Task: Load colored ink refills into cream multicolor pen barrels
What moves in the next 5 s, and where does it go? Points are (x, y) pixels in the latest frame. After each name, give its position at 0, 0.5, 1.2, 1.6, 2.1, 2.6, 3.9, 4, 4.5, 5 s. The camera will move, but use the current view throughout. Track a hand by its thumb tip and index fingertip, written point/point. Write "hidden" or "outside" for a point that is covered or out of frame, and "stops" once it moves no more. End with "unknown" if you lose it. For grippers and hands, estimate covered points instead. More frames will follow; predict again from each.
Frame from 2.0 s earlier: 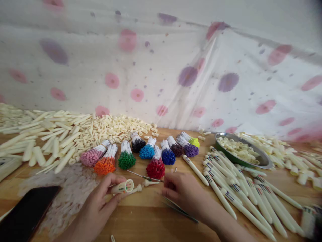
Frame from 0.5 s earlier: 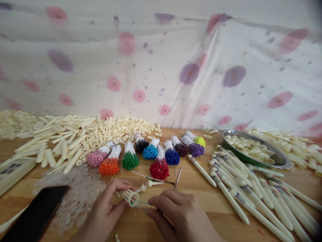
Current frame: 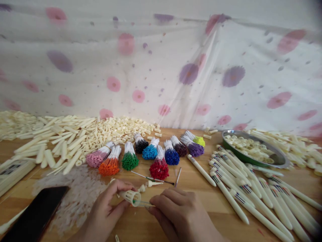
cream multicolor pen barrel: (131, 197) (135, 200) (130, 200) (129, 207) (132, 207) (131, 198) (117, 175) (117, 175) (129, 188) (131, 190)
teal tweezers: (148, 204) (151, 203) (149, 203) (147, 215) (147, 215) (146, 206) (152, 211) stops
black ink refill: hidden hidden hidden hidden hidden hidden (141, 139) (143, 141) (155, 181) (153, 184)
left hand: (127, 197)/(131, 191) (132, 199)/(140, 189) (125, 201)/(129, 198) (129, 202)/(127, 203) (131, 203)/(128, 205) (127, 200)/(128, 197) (120, 177)/(119, 182) (122, 176)/(120, 181) (129, 190)/(131, 185) (129, 192)/(131, 186)
right hand: (154, 203)/(151, 209) (157, 203)/(157, 211) (161, 207)/(154, 201) (154, 215)/(150, 220) (154, 213)/(153, 225) (155, 204)/(154, 217) (142, 146)/(144, 142) (144, 146)/(147, 144) (170, 177)/(174, 188) (162, 180)/(170, 192)

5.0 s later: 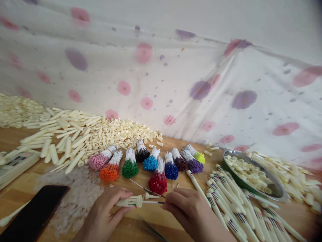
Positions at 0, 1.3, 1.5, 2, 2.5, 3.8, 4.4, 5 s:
cream multicolor pen barrel: (130, 202) (131, 208) (130, 207) (130, 213) (127, 208) (129, 206) (131, 213) (127, 204)
teal tweezers: (152, 230) (152, 230) (152, 230) (152, 230) (148, 227) (154, 214) (151, 218) (156, 209)
black ink refill: (153, 202) (149, 205) (148, 207) (143, 213) (136, 211) (138, 208) hidden hidden
left hand: (128, 204)/(131, 199) (131, 210)/(132, 205) (130, 210)/(130, 205) (123, 210)/(130, 207) (121, 207)/(125, 206) (125, 206)/(126, 205) (124, 208)/(130, 206) (122, 205)/(124, 203)
right hand: (163, 201)/(169, 214) (157, 207)/(163, 217) (157, 207)/(164, 219) (146, 220)/(151, 224) (153, 236)/(157, 217) (157, 215)/(156, 218) (153, 214)/(151, 222) (155, 210)/(154, 212)

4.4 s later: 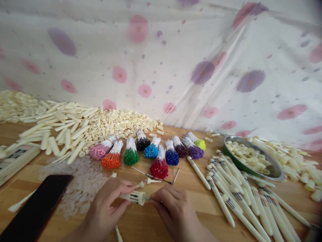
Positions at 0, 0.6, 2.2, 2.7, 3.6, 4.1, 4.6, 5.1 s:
cream multicolor pen barrel: (133, 197) (129, 189) (128, 187) (141, 168) (143, 172) (143, 178) (146, 182) (144, 184)
teal tweezers: (152, 200) (157, 193) (162, 203) stops
light blue ink refill: hidden hidden hidden hidden (173, 173) (169, 179) (165, 185) (165, 187)
left hand: (126, 193)/(132, 191) (124, 190)/(126, 188) (128, 188)/(127, 187) (145, 172)/(143, 172) (139, 173)/(144, 166) (136, 175)/(142, 173) (136, 179)/(146, 176) (136, 181)/(143, 180)
right hand: (154, 197)/(153, 204) (156, 193)/(156, 195) (154, 159)/(154, 161) (158, 161)/(157, 161) (195, 176)/(189, 182) (192, 180)/(184, 186) (187, 187)/(180, 194) (186, 190)/(178, 194)

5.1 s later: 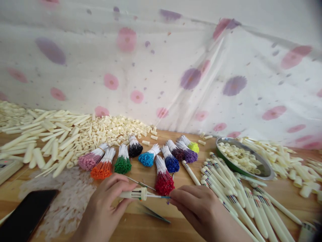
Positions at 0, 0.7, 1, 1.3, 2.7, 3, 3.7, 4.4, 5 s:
cream multicolor pen barrel: (134, 194) (139, 200) (137, 198) (134, 194) (131, 190) (131, 190) (133, 192) (139, 201) (140, 204)
teal tweezers: (156, 215) (156, 215) (156, 215) (156, 215) (165, 202) (165, 202) (164, 204) (168, 210) (166, 212)
light blue ink refill: (156, 196) (153, 203) (153, 202) (150, 196) (145, 191) (146, 192) (146, 194) (147, 203) (148, 206)
left hand: (127, 192)/(134, 190) (126, 195)/(139, 193) (129, 195)/(137, 192) (132, 194)/(134, 191) (121, 187)/(128, 187) (121, 188)/(129, 188) (123, 188)/(130, 189) (136, 202)/(141, 196) (136, 205)/(142, 199)
right hand: (176, 199)/(169, 203) (163, 206)/(160, 211) (158, 219)/(159, 195) (154, 236)/(157, 208) (161, 202)/(166, 214) (162, 201)/(166, 213) (158, 202)/(165, 214) (167, 211)/(168, 217) (167, 211)/(169, 223)

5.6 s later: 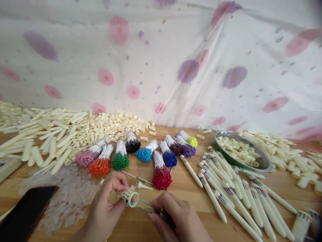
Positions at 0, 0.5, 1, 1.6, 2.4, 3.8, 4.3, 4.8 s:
cream multicolor pen barrel: (129, 196) (130, 197) (135, 198) (137, 201) (141, 202) (139, 210) stops
teal tweezers: (153, 209) (150, 210) (153, 206) (153, 208) (159, 208) (160, 218) (161, 220) (161, 221)
left hand: (125, 192)/(123, 195) (124, 192)/(122, 195) (128, 194)/(132, 195) (136, 199)/(141, 194) (131, 198)/(144, 192) (141, 213)/(137, 208) (141, 213)/(137, 210) (141, 215)/(136, 212)
right hand: (152, 210)/(152, 216) (149, 210)/(151, 220) (157, 207)/(158, 220) (160, 211)/(161, 222) (167, 209)/(161, 219) (165, 218)/(165, 235) (167, 218)/(166, 237) (168, 218)/(169, 239)

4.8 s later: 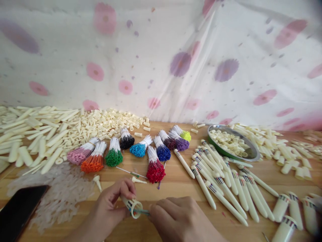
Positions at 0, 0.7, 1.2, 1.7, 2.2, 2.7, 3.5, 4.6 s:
cream multicolor pen barrel: (132, 205) (118, 178) (119, 179) (122, 184) (123, 185) (127, 194) (131, 202) (129, 197)
teal tweezers: (144, 212) (146, 194) (147, 202) (147, 202) (147, 202) (147, 202) (147, 202) hidden
red ink refill: hidden hidden hidden (163, 166) (154, 167) (150, 198) (145, 207) (138, 199)
left hand: (133, 208)/(128, 205) (125, 180)/(118, 177) (125, 180)/(120, 178) (127, 185)/(124, 182) (127, 187)/(124, 184) (115, 194)/(125, 190) (118, 199)/(127, 199) (121, 198)/(126, 195)
right hand: (156, 209)/(158, 228) (152, 197)/(153, 196) (165, 163)/(166, 171) (163, 167)/(167, 178) (163, 171)/(164, 182) (171, 208)/(192, 212) (160, 213)/(181, 221) (143, 199)/(137, 199)

